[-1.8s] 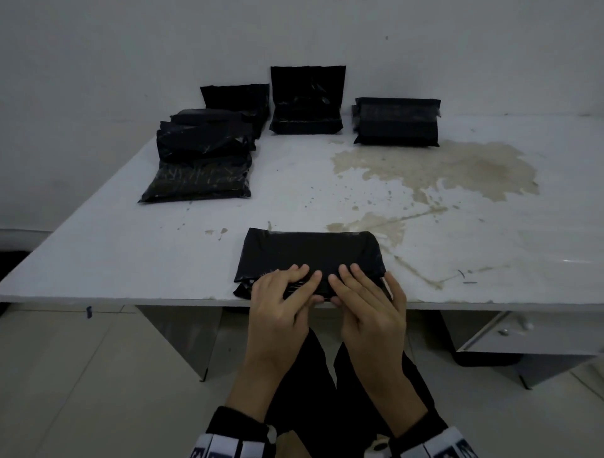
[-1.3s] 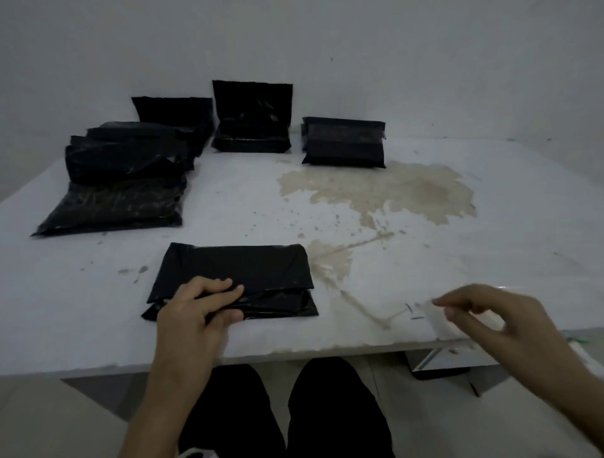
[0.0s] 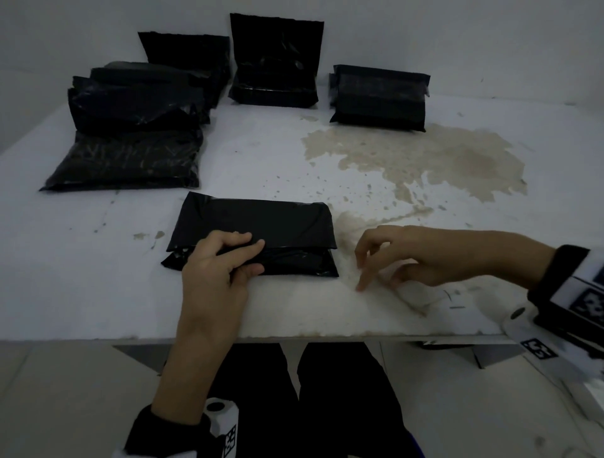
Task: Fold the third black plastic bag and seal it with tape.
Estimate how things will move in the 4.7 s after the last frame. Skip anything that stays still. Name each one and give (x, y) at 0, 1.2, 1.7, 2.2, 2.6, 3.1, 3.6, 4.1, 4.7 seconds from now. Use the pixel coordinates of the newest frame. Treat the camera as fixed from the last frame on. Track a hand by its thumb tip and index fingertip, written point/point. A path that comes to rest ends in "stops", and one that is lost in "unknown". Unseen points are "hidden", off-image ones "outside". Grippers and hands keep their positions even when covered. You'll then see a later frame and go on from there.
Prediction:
black plastic bag: (253, 236) (255, 236) (257, 237) (262, 238) (262, 241) (258, 254) (263, 295) stops
clear tape strip: hidden hidden (425, 301) (438, 300) (539, 244) (354, 219) (255, 197) (324, 233) (277, 301)
left hand: (250, 270)/(258, 238) (256, 265)/(258, 236) (256, 266)/(260, 237) (263, 267)/(267, 247) (268, 270)/(275, 240) (283, 303)/(290, 245) (267, 252)/(269, 292) (245, 252)/(233, 279) (206, 291)/(210, 313)
right hand: (388, 283)/(352, 290) (370, 285)/(370, 300) (390, 278)/(383, 296) (387, 289)/(376, 302) (479, 141)/(468, 132) (349, 35)/(334, 19) (295, 79)/(281, 87) (418, 183)/(419, 196) (379, 278)/(365, 295)

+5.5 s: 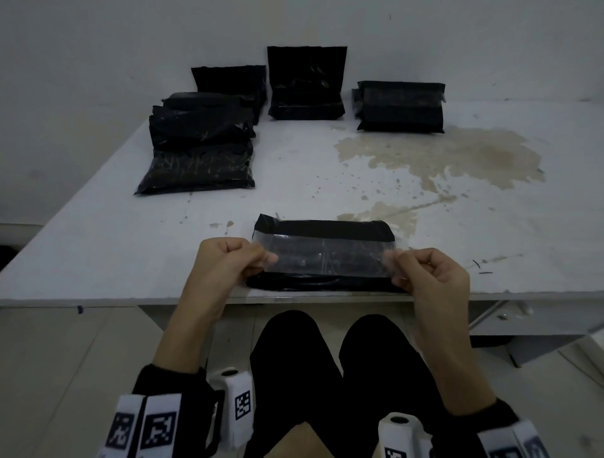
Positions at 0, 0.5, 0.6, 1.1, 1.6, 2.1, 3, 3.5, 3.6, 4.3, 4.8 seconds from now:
clear tape strip: (326, 256) (325, 254) (325, 259) (324, 259) (323, 259) (323, 261) (325, 261) (326, 262) (325, 264) (317, 262) (317, 267)
left hand: (265, 251)/(275, 262) (272, 233)/(275, 258) (273, 241)/(270, 267) (272, 244)/(268, 268) (272, 243)/(266, 268) (272, 245)/(258, 272) (276, 248)/(251, 262) (268, 253)/(267, 254) (267, 258)/(265, 257) (308, 304)/(313, 268) (294, 294)/(292, 272)
right hand: (392, 250)/(395, 259) (392, 239)/(395, 257) (389, 244)/(395, 260) (385, 246)/(391, 257) (382, 247)/(390, 257) (378, 249)/(383, 257) (383, 252)/(407, 253) (381, 254)/(400, 254) (383, 256)/(397, 250) (333, 291)/(309, 268) (342, 292)/(337, 275)

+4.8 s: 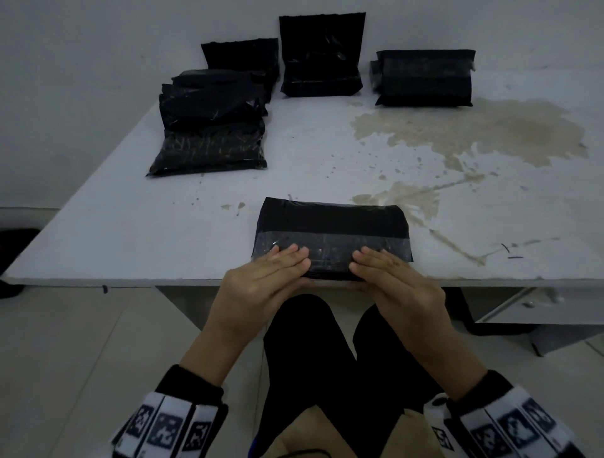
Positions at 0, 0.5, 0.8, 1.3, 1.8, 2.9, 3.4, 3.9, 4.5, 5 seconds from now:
black plastic bag: (332, 239) (334, 241) (332, 239) (331, 241) (334, 245) (353, 241) (364, 252) (359, 244) (432, 168) (506, 1)
clear tape strip: (332, 250) (340, 250) (333, 246) (334, 251) (340, 261) (359, 259) (370, 269) (364, 254) (486, 176) outside
left hand: (308, 278)/(306, 255) (320, 249)/(318, 224) (328, 252)/(315, 235) (310, 246)/(289, 218) (295, 239)/(264, 210) (221, 253)/(233, 229) (350, 262)/(308, 220) (335, 239)/(294, 226) (375, 200)/(321, 166) (391, 21)/(403, 55)
right hand: (358, 276)/(353, 259) (336, 277)/(334, 236) (333, 265)/(332, 237) (333, 267)/(351, 226) (362, 243)/(373, 202) (425, 236)/(431, 221) (352, 258)/(368, 240) (362, 243)/(394, 232) (413, 182)/(482, 134) (543, 19)/(501, 56)

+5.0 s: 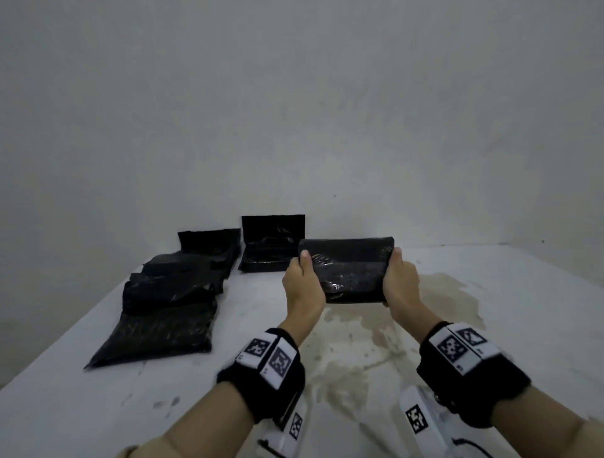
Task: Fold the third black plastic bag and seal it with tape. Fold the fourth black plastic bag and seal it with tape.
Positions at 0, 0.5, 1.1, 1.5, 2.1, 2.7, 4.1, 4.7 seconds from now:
black plastic bag: (346, 270) (356, 278) (353, 275) (366, 280) stops
black plastic bag: (272, 244) (272, 244) (272, 244) (272, 244) (274, 244) (272, 233) (270, 332) (271, 327)
left hand: (301, 249)/(315, 265) (325, 284)/(329, 275) (318, 283)/(313, 271) (272, 247)/(274, 245) (256, 250)/(243, 248) (256, 217)/(248, 227) (213, 254)/(219, 254) (209, 252)/(214, 246)
right hand: (400, 247)/(381, 268) (392, 290)/(386, 286) (386, 287)/(391, 276) (336, 234)/(339, 228) (283, 247)/(305, 248) (295, 203)/(294, 230) (319, 248)/(315, 244) (331, 244)/(324, 241)

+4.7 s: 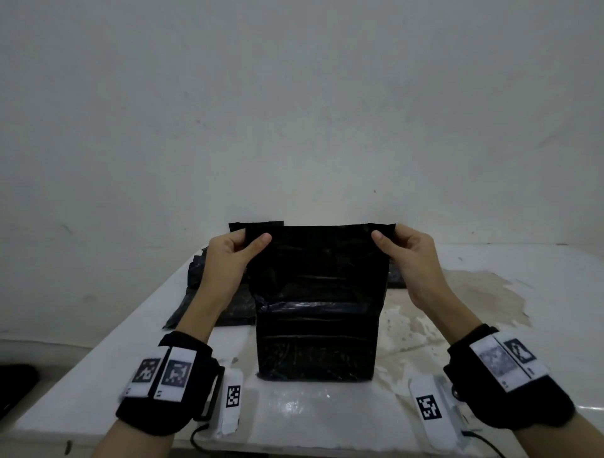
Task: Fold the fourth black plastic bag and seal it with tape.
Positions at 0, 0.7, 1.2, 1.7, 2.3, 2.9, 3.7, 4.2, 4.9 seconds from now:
black plastic bag: (318, 302) (319, 305) (320, 309) (321, 309) (322, 310) (328, 309) (328, 304) (324, 295) (326, 284)
left hand: (268, 235)/(272, 230) (267, 239)/(268, 234) (294, 249)/(289, 243) (295, 238)/(290, 239) (288, 238)/(285, 239) (290, 245)/(283, 229) (266, 232)/(260, 234) (263, 228)/(268, 226) (263, 219)/(264, 219)
right hand: (373, 232)/(367, 229) (359, 234)/(361, 225) (352, 238)/(361, 237) (355, 242)/(366, 242) (363, 232)/(375, 237) (371, 234)/(388, 246) (382, 229)/(383, 221) (384, 227)/(380, 218) (388, 223)/(392, 222)

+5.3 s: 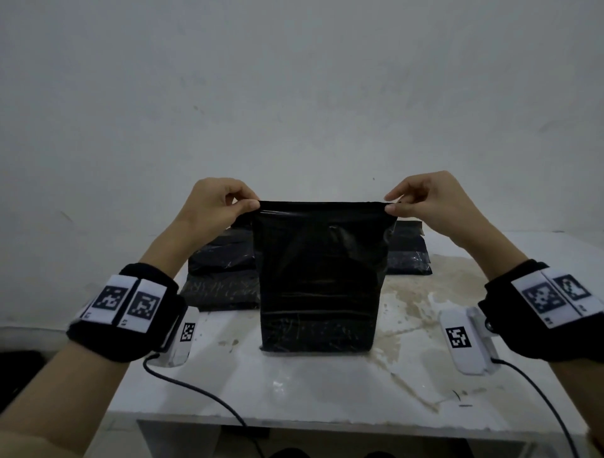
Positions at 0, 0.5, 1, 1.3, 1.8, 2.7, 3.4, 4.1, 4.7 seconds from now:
black plastic bag: (320, 277) (316, 291) (321, 336) (321, 338) (319, 321) (321, 328) (319, 333) (319, 346) (319, 358)
left hand: (256, 203)/(258, 204) (239, 192)/(240, 199) (274, 264)/(272, 267) (272, 266)/(272, 274) (272, 272)/(275, 273) (271, 289)/(275, 292) (276, 323)/(270, 316) (267, 343)/(267, 337) (259, 359)/(260, 349)
right hand: (383, 209)/(386, 203) (392, 198)/(402, 201) (370, 274)/(375, 272) (366, 276)/(366, 275) (362, 271)/(358, 273) (376, 293)/(374, 290) (367, 321)/(372, 300) (375, 344)/(379, 322) (378, 364)/(375, 346)

